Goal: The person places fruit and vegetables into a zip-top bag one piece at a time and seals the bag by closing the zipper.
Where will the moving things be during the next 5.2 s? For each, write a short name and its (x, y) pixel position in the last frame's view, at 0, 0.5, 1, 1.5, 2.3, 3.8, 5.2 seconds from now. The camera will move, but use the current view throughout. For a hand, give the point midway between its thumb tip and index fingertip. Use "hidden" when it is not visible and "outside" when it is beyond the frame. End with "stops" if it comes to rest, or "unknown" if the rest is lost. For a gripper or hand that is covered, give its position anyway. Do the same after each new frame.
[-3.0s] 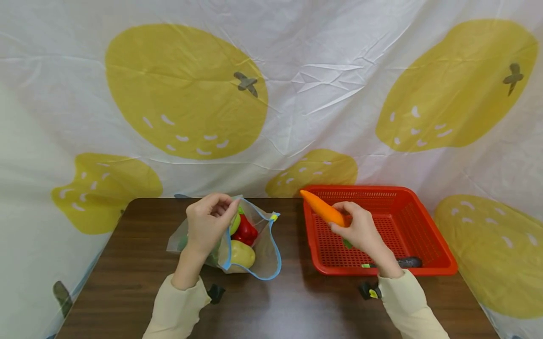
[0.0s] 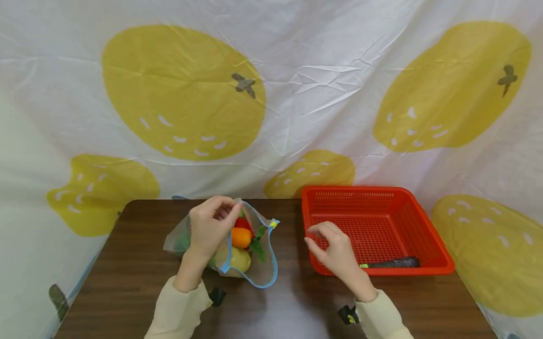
dark purple eggplant: (394, 264) (394, 264) (381, 264) (376, 260) (363, 227) (247, 229) (236, 222)
right hand: (300, 230) (357, 235) (374, 254) (369, 255) (351, 224) (242, 220) (262, 223)

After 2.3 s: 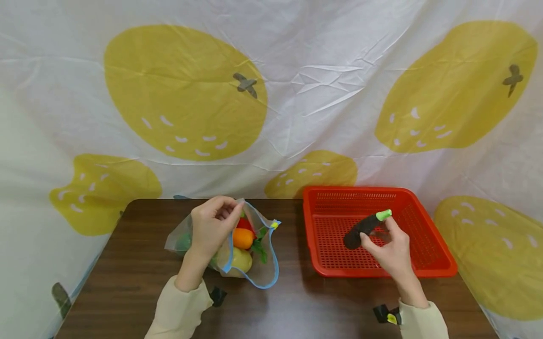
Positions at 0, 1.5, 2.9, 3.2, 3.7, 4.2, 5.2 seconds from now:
orange carrot with green leaves: (241, 238) (241, 238) (241, 238) (225, 237) (246, 231) (253, 231) (251, 235)
dark purple eggplant: (365, 229) (248, 229) (237, 222) (231, 220) (249, 214) (263, 216) (273, 242)
clear zip-top bag with blue zipper: (229, 244) (227, 245) (225, 247) (226, 241) (247, 238) (254, 240) (249, 249)
left hand: (239, 205) (243, 210) (229, 206) (209, 199) (201, 212) (196, 208) (201, 189)
right hand: (352, 225) (243, 220) (263, 224) (267, 212) (280, 203) (302, 207) (298, 202)

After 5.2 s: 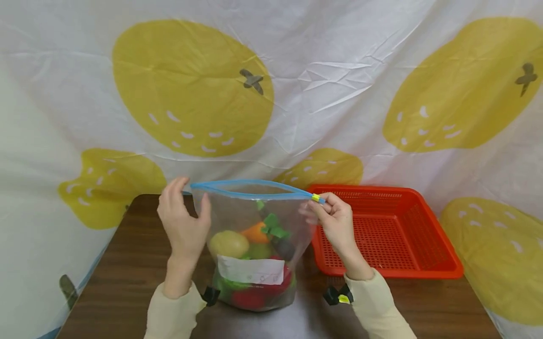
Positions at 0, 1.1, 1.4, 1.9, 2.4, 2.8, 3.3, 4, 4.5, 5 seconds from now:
orange carrot with green leaves: (256, 233) (246, 237) (249, 239) (254, 241) (254, 242) (255, 243) (255, 241) (258, 240) (259, 234) (256, 242)
dark purple eggplant: (278, 240) (286, 252) (285, 251) (282, 248) (281, 248) (281, 247) (281, 248) (280, 242) (279, 236) (263, 231)
left hand: (207, 186) (307, 200) (297, 199) (268, 197) (232, 196) (199, 195) (198, 200) (225, 244) stops
right hand: (303, 201) (304, 206) (304, 206) (304, 206) (305, 207) (306, 207) (306, 206) (307, 204) (286, 240) (282, 242)

